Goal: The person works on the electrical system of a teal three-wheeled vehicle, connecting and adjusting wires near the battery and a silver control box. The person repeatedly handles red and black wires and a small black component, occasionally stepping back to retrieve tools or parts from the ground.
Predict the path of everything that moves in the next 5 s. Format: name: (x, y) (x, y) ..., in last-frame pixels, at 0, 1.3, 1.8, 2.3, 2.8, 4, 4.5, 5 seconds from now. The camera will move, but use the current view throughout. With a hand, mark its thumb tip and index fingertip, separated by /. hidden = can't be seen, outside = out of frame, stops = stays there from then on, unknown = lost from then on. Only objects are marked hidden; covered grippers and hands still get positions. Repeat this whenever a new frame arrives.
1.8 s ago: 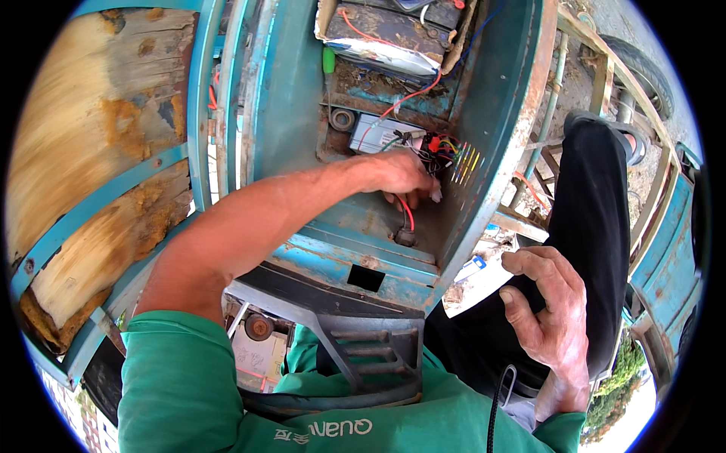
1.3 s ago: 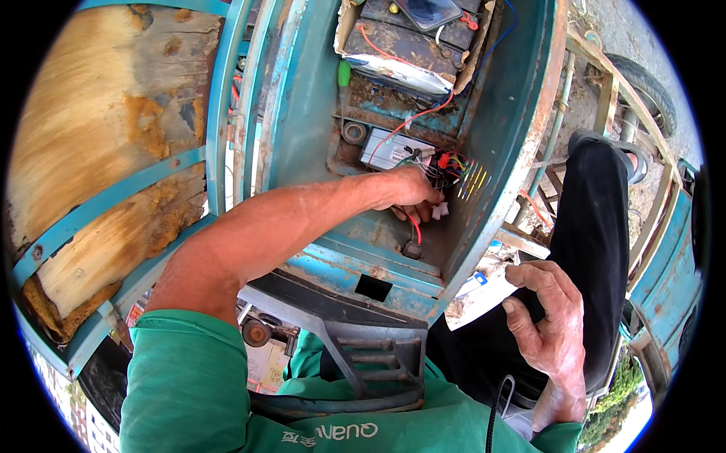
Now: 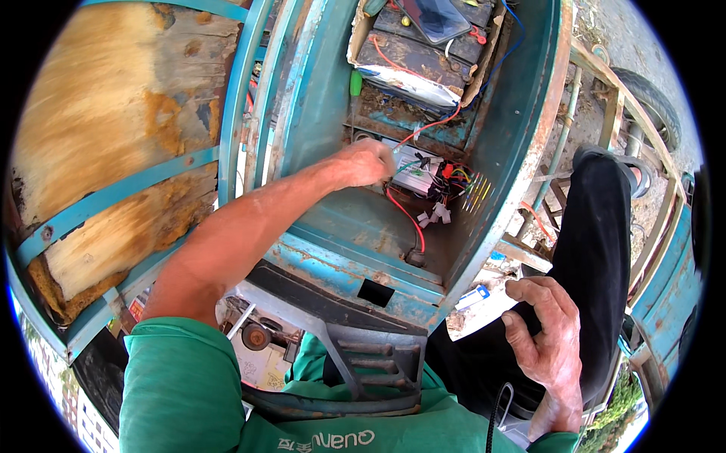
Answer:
left hand: (385, 171)/(384, 176) (375, 119)/(373, 116) (371, 179)/(363, 172) (400, 213)/(399, 200) (424, 231)/(432, 203) (417, 213)/(430, 205) (412, 208)/(427, 202) (368, 187)/(376, 173)
right hand: (509, 318)/(515, 288) (511, 316)/(517, 285) (508, 318)/(518, 287) (509, 317)/(517, 288) (502, 313)/(509, 281) (594, 274)/(606, 245) (554, 280)/(561, 252) (494, 268)/(519, 228)

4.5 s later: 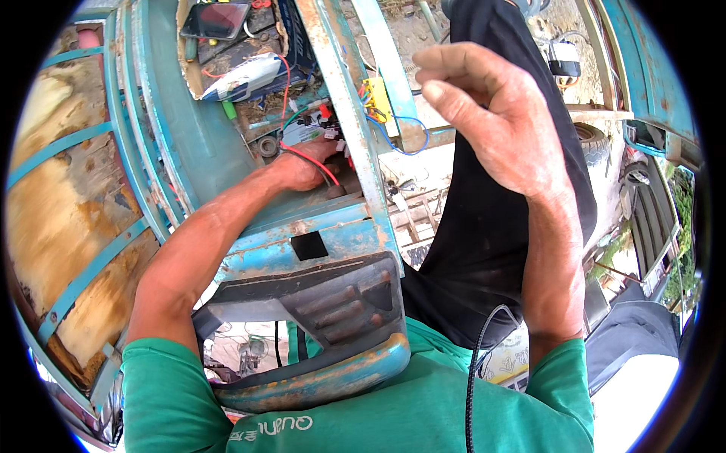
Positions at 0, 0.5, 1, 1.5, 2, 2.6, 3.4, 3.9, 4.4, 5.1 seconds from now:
silver control box with red wires and connectors: (305, 134) (305, 134) (305, 134) (305, 134) (321, 136) (325, 139) (319, 145) (308, 138) stops
left hand: (336, 165)/(346, 151) (291, 176)/(293, 162) (264, 154)/(268, 149) (267, 133)/(268, 132) (301, 128)/(295, 139) (306, 131)/(298, 153) (310, 146)/(297, 156) (305, 129)/(294, 136) (273, 130)/(269, 133) (219, 62)/(216, 53)
right hand: (433, 89)/(428, 66) (380, 140)/(383, 90) (330, 60)/(360, 31) (342, 64)/(368, 34) (340, 71)/(366, 40) (346, 76)/(373, 42) (343, 74)/(370, 41) (340, 72)/(365, 39) stops

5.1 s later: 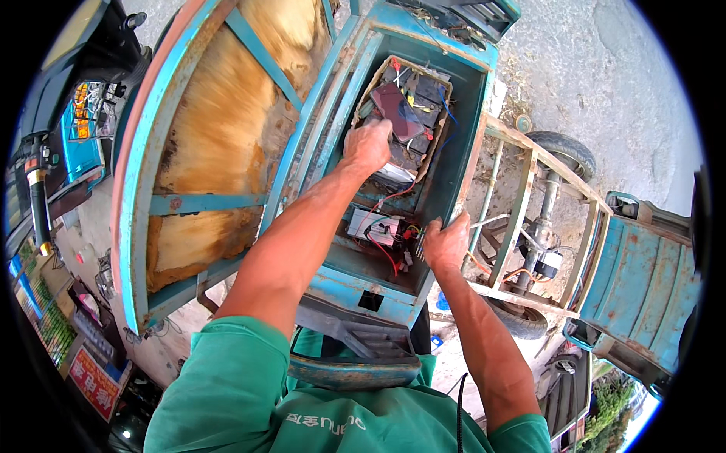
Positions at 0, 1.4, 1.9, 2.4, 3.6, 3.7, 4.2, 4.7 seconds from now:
right hand: (440, 221)/(462, 211) (466, 154)/(478, 152) (445, 109)/(447, 116) (449, 99)/(456, 103) (494, 120)/(503, 119) stops

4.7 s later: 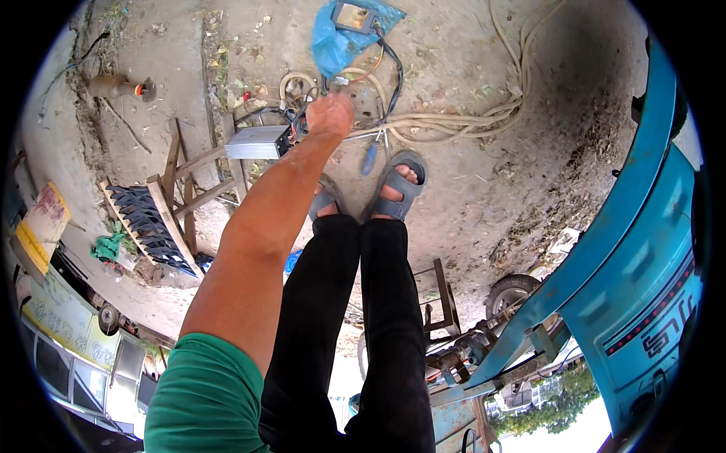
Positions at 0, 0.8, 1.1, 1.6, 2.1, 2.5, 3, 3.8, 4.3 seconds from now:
silver control box with black cables: (259, 143) (241, 141) (249, 133) (246, 137) (246, 137) (246, 137) hidden hidden hidden
left hand: (341, 109)/(341, 107) (196, 120)/(190, 118) (196, 110)/(190, 109) (192, 102)/(192, 101) (293, 189)/(300, 182) unknown
right hand: (630, 321)/(619, 319) (625, 298)/(614, 299) (629, 295)/(617, 296) (626, 306)/(616, 306) (622, 330)/(611, 331) (618, 331)/(605, 333) (632, 341)/(620, 344) (636, 364)/(621, 354) (652, 380)/(661, 361)

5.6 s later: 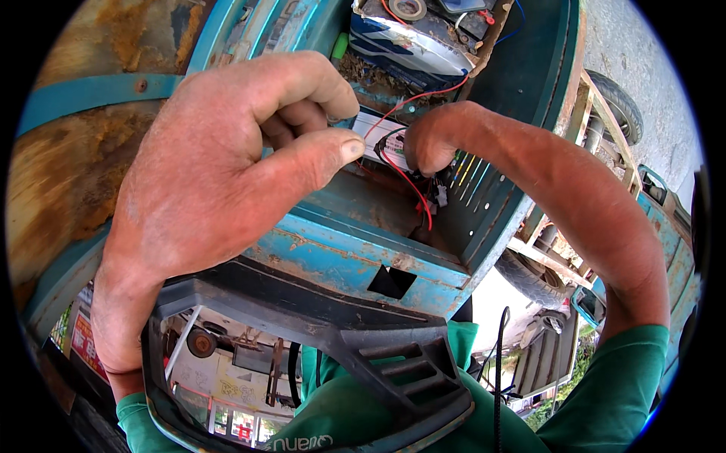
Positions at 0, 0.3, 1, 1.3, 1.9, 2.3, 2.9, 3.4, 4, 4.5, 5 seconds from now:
left hand: (335, 153)/(338, 115) (336, 155)/(340, 116) (335, 161)/(342, 121) (340, 163)/(344, 120) (342, 167)/(359, 112) (341, 176)/(358, 122) (339, 177)/(354, 123) (331, 161)/(344, 114) (335, 152)/(333, 119) (358, 129)/(360, 84) (391, 117)/(374, 101)
right hand: (429, 166)/(427, 161) (425, 181)/(425, 176) (440, 166)/(432, 163) (425, 159)/(413, 158) (459, 171)/(446, 171) (451, 188)/(446, 187) (420, 143)/(424, 142) (422, 122)/(434, 122) (419, 182)/(412, 179) (409, 206)/(398, 192) (399, 202)/(394, 191)

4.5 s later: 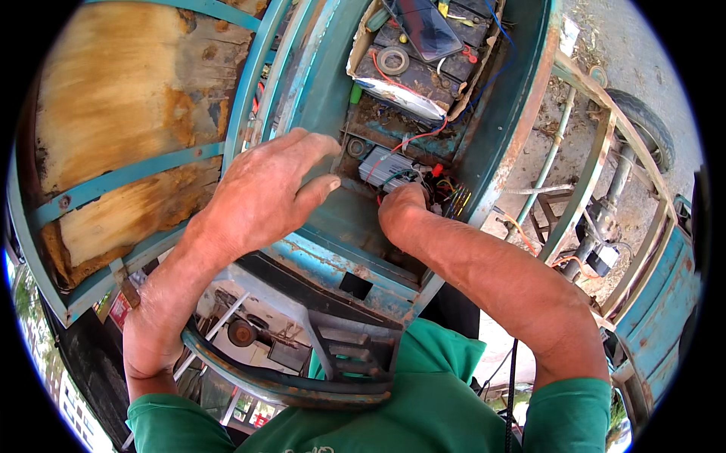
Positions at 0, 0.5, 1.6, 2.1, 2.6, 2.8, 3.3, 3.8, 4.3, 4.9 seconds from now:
silver control box with red wires and connectors: (387, 171) (387, 168) (387, 182) (388, 195) (387, 198) (388, 200) (391, 208) (391, 209) (391, 205) (392, 196)
left hand: (320, 183)/(323, 152) (355, 168)/(349, 155) (381, 162)/(369, 178) (379, 181)/(357, 196) (384, 183)/(378, 181) (391, 185)/(396, 187) (395, 191)/(385, 184) (387, 198)/(382, 195) (386, 182)/(385, 172) (392, 188)/(395, 186)
right hand: (408, 230)/(402, 218) (401, 226)/(399, 216) (400, 246)/(398, 236) (407, 255)/(403, 241) (409, 251)/(406, 246) (415, 260)/(410, 250) (427, 248)/(426, 243) (445, 237)/(445, 231) (444, 238)/(444, 232) (440, 231)/(440, 229)

